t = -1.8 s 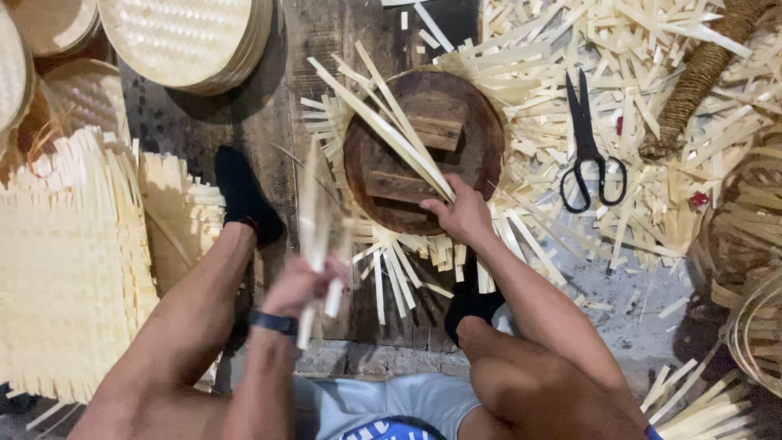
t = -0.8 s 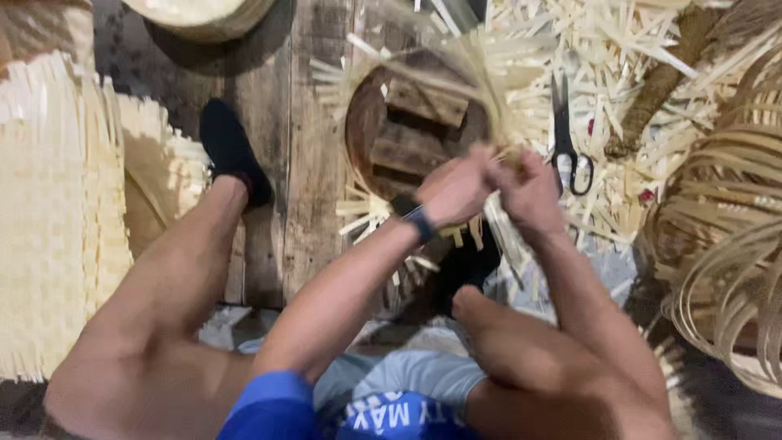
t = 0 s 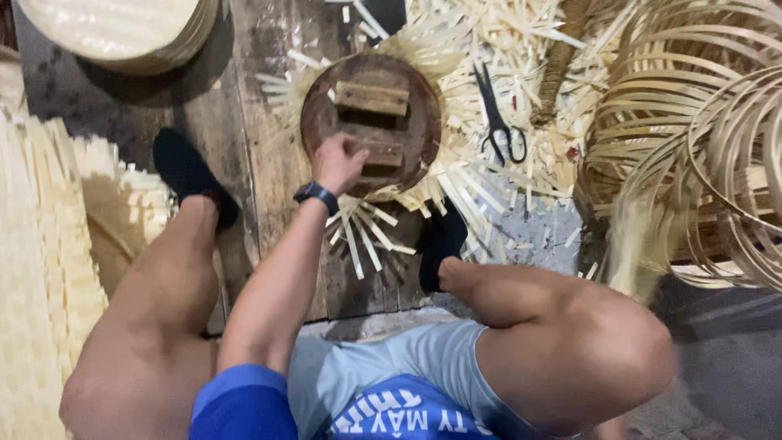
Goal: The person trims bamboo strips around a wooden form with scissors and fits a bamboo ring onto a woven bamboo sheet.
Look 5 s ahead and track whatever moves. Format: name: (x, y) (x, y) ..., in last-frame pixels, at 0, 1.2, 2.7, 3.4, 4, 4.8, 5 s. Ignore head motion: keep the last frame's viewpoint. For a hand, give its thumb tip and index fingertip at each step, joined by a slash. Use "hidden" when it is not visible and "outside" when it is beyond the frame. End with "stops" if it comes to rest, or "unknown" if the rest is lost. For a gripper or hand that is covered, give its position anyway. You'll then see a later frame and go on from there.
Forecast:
round wooden form: (370, 125) (355, 134) (363, 146) (357, 159) (353, 161) (355, 163) (351, 158)
black scissors: (496, 120) (480, 122) (432, 96) (434, 101) (433, 103) (425, 104) (426, 103)
left hand: (370, 150)/(358, 139) (370, 150)/(347, 149) (387, 178)/(380, 125) (362, 183)/(383, 154) (352, 187)/(378, 170) (349, 195)/(379, 193) (347, 202)/(369, 194)
right hand: (627, 310)/(622, 312) (484, 173)/(497, 157) (436, 138)/(459, 132) (448, 136)/(463, 140) (448, 138)/(464, 143) (431, 144)/(445, 140) (443, 139)/(456, 145)

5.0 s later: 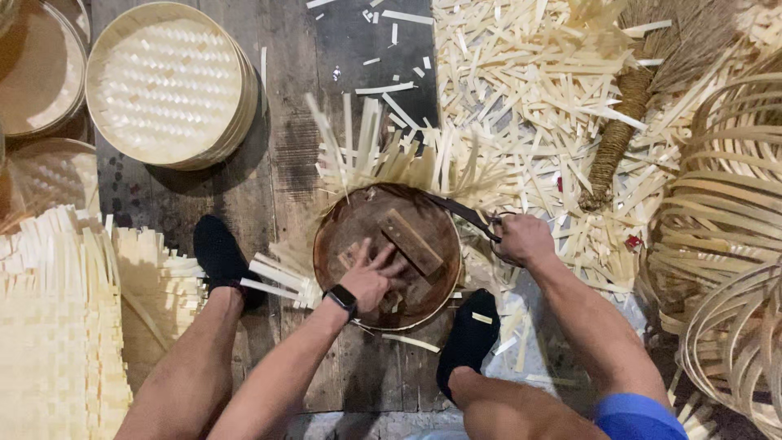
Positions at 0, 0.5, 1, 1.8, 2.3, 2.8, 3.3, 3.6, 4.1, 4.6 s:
black scissors: (472, 216) (465, 211) (458, 212) (449, 209) (450, 211) (460, 215) (471, 223) (467, 220) (461, 217) (436, 209)
left hand: (378, 307)/(403, 295) (431, 269)/(374, 234) (426, 287)/(380, 234) (410, 311)/(400, 246) (402, 306)/(405, 257) (389, 301)/(410, 262) (381, 292)/(412, 276) (376, 301)/(402, 283) (370, 299)/(396, 291) (369, 301)/(387, 305)
right hand: (492, 230)/(507, 234) (497, 229)/(502, 220) (483, 236)/(491, 219) (470, 222)/(480, 220) (467, 231)/(484, 212) (469, 230)/(497, 219) (485, 239)/(505, 229) (485, 235)/(502, 230) (470, 231)/(487, 220) (467, 226)/(481, 204)

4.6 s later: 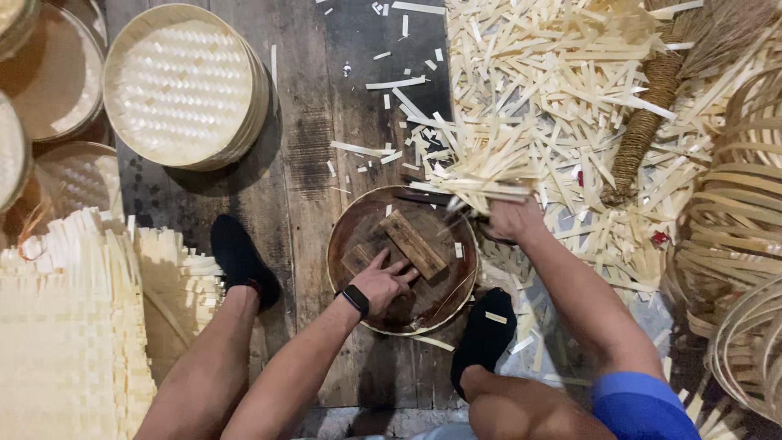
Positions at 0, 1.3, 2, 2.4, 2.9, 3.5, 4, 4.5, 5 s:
black scissors: (455, 203) (579, 160) (492, 197) (463, 211) (533, 189) stops
round woven bamboo tray: hidden hidden hidden hidden hidden (405, 264) (403, 262) (400, 265) (401, 234)
clump of bamboo fringe offcuts: (486, 169) (614, 54) hidden hidden hidden hidden hidden hidden hidden
left hand: (386, 295)/(404, 299) (390, 321)/(401, 301) (440, 256)/(379, 233) (434, 282)/(398, 231) (414, 201)/(404, 189) (447, 206)/(431, 203) (367, 202)/(359, 207) (346, 224)/(337, 218) (341, 269)/(343, 269)
right hand: (486, 220)/(502, 198) (561, 170)/(578, 191) (504, 219)/(525, 213) (484, 228)/(502, 212) (533, 230)/(567, 204) (475, 252)/(477, 256) (475, 271)/(478, 271) (471, 272)/(472, 275) (473, 249)/(476, 249)

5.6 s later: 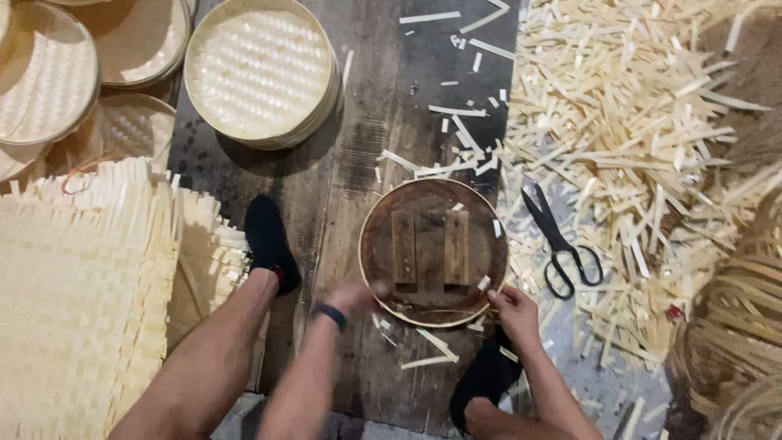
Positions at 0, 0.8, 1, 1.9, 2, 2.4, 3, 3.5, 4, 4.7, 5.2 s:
round wooden form: (433, 252) (433, 252) (433, 252) (449, 251) (488, 252) (551, 264) (456, 231) (465, 235) (408, 218) (400, 286) hidden
round woven bamboo tray: (433, 252) (427, 263) (427, 263) (394, 248) (396, 220) (366, 52) outside stops
stack of woven bamboo trays: (262, 71) (244, 3) outside stops
square woven bamboo sheet: (78, 299) (78, 299) (78, 299) (78, 299) (78, 299) (78, 299) (78, 299) (120, 263) (110, 259) (308, 122) (419, 208)
left hand: (369, 275)/(365, 285) (271, 47)/(295, 64) (334, 100)/(343, 109) (345, 246)/(360, 255) (342, 247)/(356, 253) (354, 129)/(355, 130) (195, 254)/(150, 227) (178, 285)/(136, 279) (149, 285)/(139, 284) (327, 271)/(323, 271) (383, 254)/(354, 227)
right hand: (493, 293)/(496, 293) (517, 342)/(518, 345) (521, 344)/(522, 341) (453, 255)/(471, 221) (494, 266)/(502, 224) (552, 290)/(575, 254) (510, 214)/(490, 206) (494, 231)/(479, 239) (452, 255)/(446, 271) (541, 249)/(497, 251) (547, 258)/(550, 254)

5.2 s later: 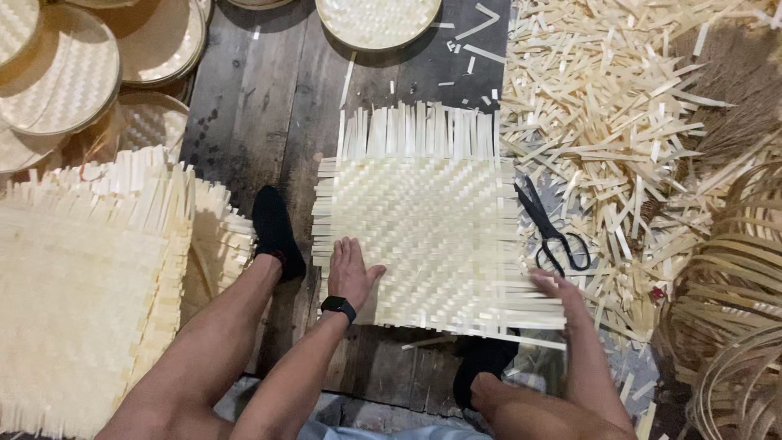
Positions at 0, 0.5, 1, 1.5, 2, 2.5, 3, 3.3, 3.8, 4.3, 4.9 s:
square woven bamboo sheet: (418, 230) (410, 223) (425, 205) (426, 201) (425, 198) (427, 210) (446, 207) stops
bamboo ring: hidden hidden hidden hidden hidden outside outside (626, 347) (551, 337) (511, 200) (500, 230)
left hand: (385, 270)/(358, 244) (379, 267)/(347, 237) (386, 245)/(358, 210) (404, 294)/(424, 250) (415, 298)/(433, 253) (417, 288)/(429, 252) (563, 309)/(583, 280) (580, 309)/(597, 289) (471, 237)/(471, 277) (358, 188)/(378, 208) (369, 190)/(384, 210)
right hand: (540, 276)/(541, 274) (459, 265)/(486, 244) (466, 255)/(493, 240) (465, 252)/(492, 238) (622, 284)/(643, 273) outside outside (734, 309)/(764, 278) (565, 234)/(622, 258) (701, 198)/(638, 203) (666, 204)/(628, 235)

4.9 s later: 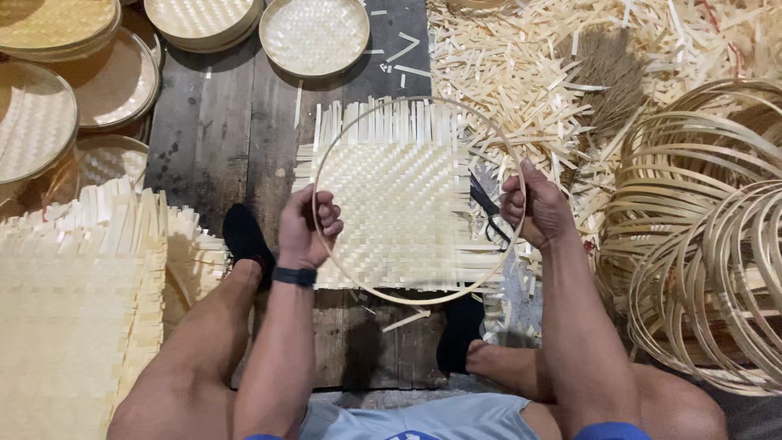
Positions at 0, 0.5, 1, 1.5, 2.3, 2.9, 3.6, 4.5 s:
bamboo ring: (419, 199) (415, 211) (410, 197) (401, 199) (382, 234) (381, 231) (383, 238) (385, 227)
left hand: (310, 185)/(324, 199) (318, 184)/(322, 206) (306, 190)/(315, 208) (301, 199)/(316, 209) (319, 242)/(313, 234) (317, 241)/(313, 238) (321, 247)/(316, 245) (369, 176)/(370, 175)
right hand: (529, 159)/(513, 188) (516, 167)/(508, 197) (519, 173)/(498, 197) (497, 184)/(486, 190) (443, 231)/(447, 223) (441, 227)/(447, 224) (447, 234)/(449, 234) (357, 296)/(353, 265)

